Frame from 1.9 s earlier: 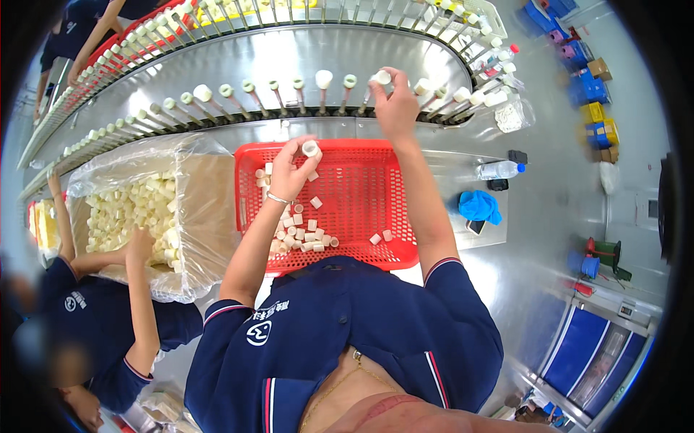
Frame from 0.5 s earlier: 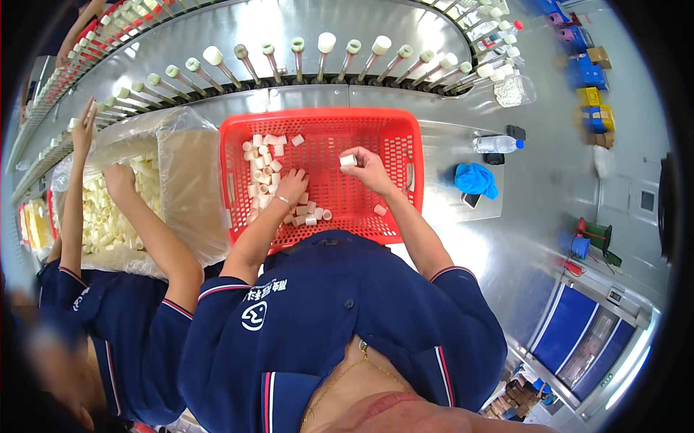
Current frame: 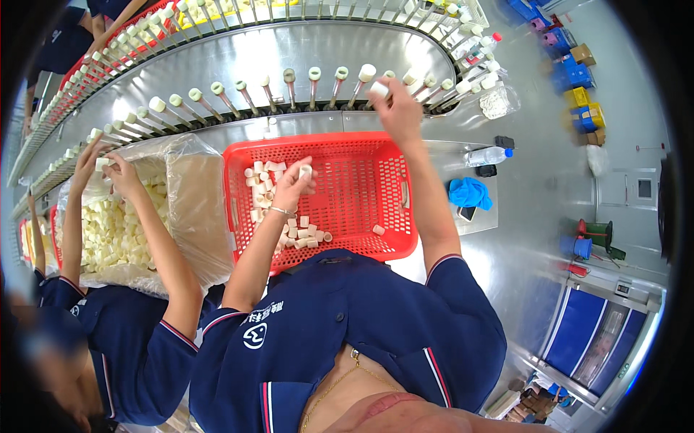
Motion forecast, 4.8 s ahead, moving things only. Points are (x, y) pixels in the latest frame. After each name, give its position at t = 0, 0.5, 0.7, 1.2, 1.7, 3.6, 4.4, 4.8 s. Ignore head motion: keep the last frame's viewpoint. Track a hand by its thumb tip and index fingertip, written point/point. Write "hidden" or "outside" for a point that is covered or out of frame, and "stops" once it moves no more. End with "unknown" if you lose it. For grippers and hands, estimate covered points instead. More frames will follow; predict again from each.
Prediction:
white plastic cap: (305, 172) (300, 119) (294, 84) (356, 69) (356, 69) hidden hidden hidden
white plastic cap: hidden hidden hidden hidden hidden (241, 49) (321, 74) (321, 74)
left hand: (313, 177)/(312, 167) (306, 124)/(301, 106) (301, 87)/(291, 75) (352, 106)/(362, 87) (287, 187)/(288, 176) (257, 67)/(245, 57) (308, 120)/(312, 94) (287, 225)/(286, 211)
right hand: (371, 96)/(381, 83) (419, 75)/(435, 70) (430, 85)/(451, 72) (367, 225)/(373, 217) (375, 232)/(374, 227) (315, 236)/(310, 226) (315, 241)/(308, 233) (356, 237)/(357, 230)

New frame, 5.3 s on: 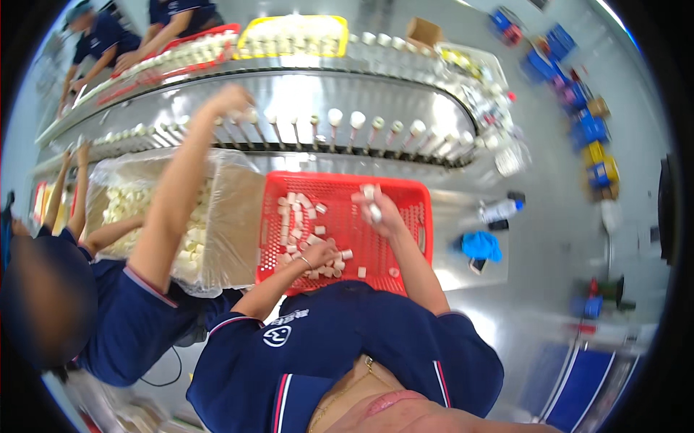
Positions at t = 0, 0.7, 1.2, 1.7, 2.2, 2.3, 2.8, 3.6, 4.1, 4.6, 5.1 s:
white plastic cap: (369, 193) (386, 117) (411, 127) (411, 127) hidden hidden hidden hidden hidden hidden hidden
white plastic cap: (374, 213) (397, 180) (412, 157) (401, 145) (383, 124) (379, 119) (418, 130) hidden hidden hidden hidden
white plastic cap: hidden (322, 178) (321, 125) hidden hidden hidden hidden hidden hidden hidden hidden
white plastic cap: hidden hidden hidden hidden hidden hidden hidden (323, 117) (363, 111) (287, 110) hidden
white plastic cap: hidden hidden hidden hidden hidden hidden hidden (345, 212) (433, 136) hidden hidden
left hand: (334, 253)/(333, 254) (328, 186)/(327, 169) (325, 133)/(326, 119) (363, 131)/(369, 114) (310, 244)/(314, 231) (302, 247)/(306, 237) (312, 244)/(310, 231) (336, 124)/(328, 107) (367, 114)/(366, 101) (300, 113)/(294, 104) (341, 143)/(346, 128)
right hand: (374, 187)/(358, 190) (378, 120)/(390, 116) (403, 148)/(414, 138) (400, 141)/(401, 133) (360, 124)/(373, 116) (371, 123)/(385, 117) (329, 248)/(334, 233) (342, 221)/(343, 209) (426, 137)/(435, 132) (434, 154)/(457, 145) (332, 210)/(329, 203)

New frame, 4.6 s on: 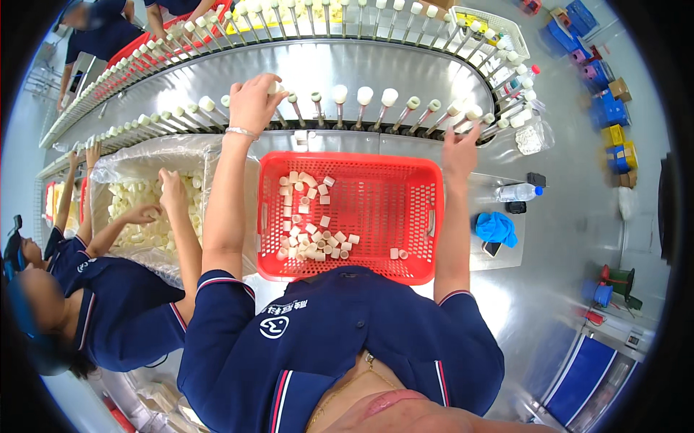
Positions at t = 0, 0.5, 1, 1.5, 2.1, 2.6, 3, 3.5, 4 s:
white plastic cap: hidden (329, 180) (337, 181) (408, 104) (431, 102) hidden hidden hidden hidden
white plastic cap: hidden hidden hidden (329, 169) (299, 100) (358, 92) (358, 92) hidden hidden
white plastic cap: hidden hidden hidden hidden hidden (394, 198) (385, 164) hidden hidden
left hand: (288, 90)/(280, 80) (338, 118)/(342, 102) (314, 190)/(316, 187) (333, 177)/(331, 164) (306, 105)/(300, 93) (355, 134)/(364, 116) (309, 236)/(311, 222) (314, 226)/(306, 217) (317, 226)/(318, 213)
right hand: (446, 128)/(472, 118) (336, 185)/(333, 177) (337, 189)/(338, 178) (403, 108)/(415, 99) (371, 182)/(376, 170) (390, 202)/(396, 191) (379, 168)/(383, 153) (410, 94)/(419, 94) (350, 184)/(352, 179)

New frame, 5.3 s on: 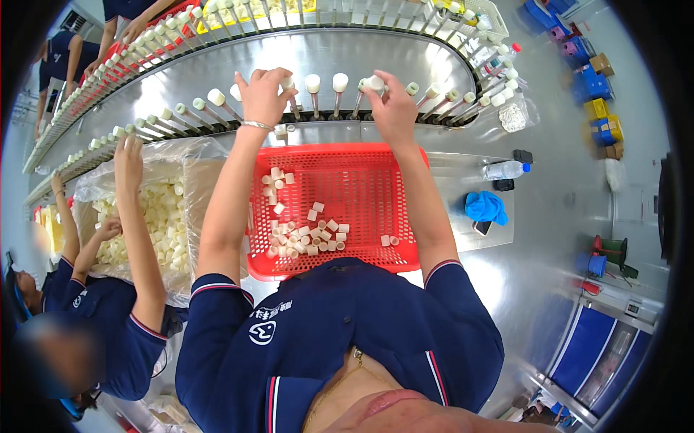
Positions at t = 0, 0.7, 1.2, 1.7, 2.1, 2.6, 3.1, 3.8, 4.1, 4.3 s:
white plastic cap: (374, 83) (431, 88) hidden hidden hidden hidden hidden hidden hidden hidden
white plastic cap: (287, 82) (356, 80) (356, 80) hidden hidden hidden hidden hidden hidden hidden
white plastic cap: (385, 240) (376, 201) (365, 156) (422, 84) hidden hidden hidden hidden hidden hidden
white plastic cap: hidden hidden (326, 185) (315, 148) (308, 126) (300, 84) (334, 81) (334, 81) hidden hidden
white plastic cap: hidden hidden hidden hidden hidden hidden hidden (365, 150) (378, 82) (400, 73)
white plastic cap: hidden hidden hidden hidden hidden hidden hidden hidden (307, 188) (303, 156)
left hand: (290, 94)/(289, 79) (318, 219)/(321, 205) (330, 189)/(329, 177) (323, 156)/(318, 138) (318, 133)/(309, 116) (315, 85)/(310, 71) (334, 195)/(341, 176) (312, 225)/(306, 219) (319, 193)/(313, 182) (317, 162)/(310, 150)
right hand: (369, 92)/(379, 77) (376, 241)/(382, 228) (362, 160)/(363, 149) (415, 84)/(423, 76) (440, 94)/(450, 80) (334, 207)/(330, 185) (350, 240)/(342, 226) (368, 145)/(357, 140) (371, 89)/(382, 78) (387, 83)/(403, 74)

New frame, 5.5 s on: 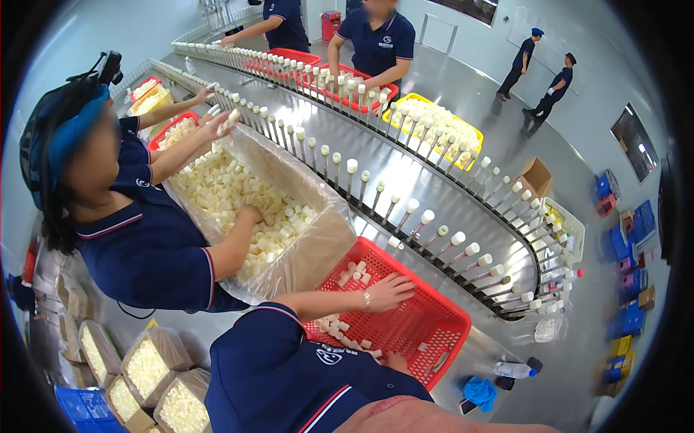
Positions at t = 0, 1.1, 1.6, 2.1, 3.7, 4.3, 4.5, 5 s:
white plastic cap: hidden (379, 311) (417, 268) (408, 252) hidden hidden hidden hidden
white plastic cap: hidden hidden hidden hidden hidden (442, 282) (455, 274) (488, 259)
white plastic cap: hidden hidden hidden hidden hidden (373, 308) (380, 305) (404, 261)
left hand: (397, 306)/(412, 293) (379, 318)/(384, 312) (417, 279)/(422, 263) (412, 260)/(414, 244) (331, 329)/(341, 316) (377, 304)/(376, 310) (383, 299)/(383, 303) (407, 272)/(409, 259)
right hand: (379, 364)/(389, 355) (463, 249)/(472, 241) (454, 252)/(470, 249) (456, 240)/(453, 240) (367, 360)/(365, 350) (450, 285)/(437, 276) (464, 276)/(455, 262) (479, 257)/(492, 258)

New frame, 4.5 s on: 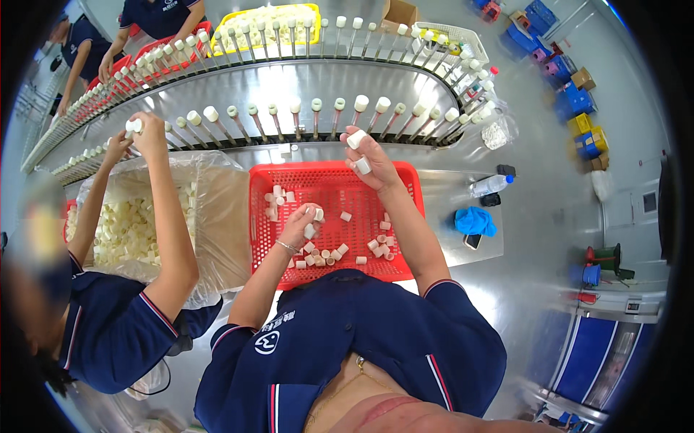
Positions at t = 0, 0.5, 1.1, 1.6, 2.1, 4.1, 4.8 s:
white plastic cap: (357, 139) (382, 104) hidden hidden hidden hidden hidden
white plastic cap: (362, 166) (369, 187) (374, 206) (381, 140) (399, 108) hidden hidden
white plastic cap: (317, 214) (301, 162) (300, 108) hidden hidden hidden hidden
white plastic cap: (310, 231) hidden hidden (336, 93) (295, 105) hidden hidden
white plastic cap: hidden hidden hidden hidden hidden (134, 230) (319, 161)
left hand: (314, 208)/(318, 210) (312, 169)/(304, 157) (313, 108)/(301, 95) (344, 99)/(341, 85) (306, 110)/(297, 99) (231, 172)/(222, 163) (313, 159)/(325, 148)
right hand: (367, 135)/(349, 128) (372, 107)/(386, 100) (374, 202)/(372, 194) (372, 142)/(374, 137) (390, 111)/(402, 107) (379, 185)/(386, 186) (359, 171)/(355, 157)

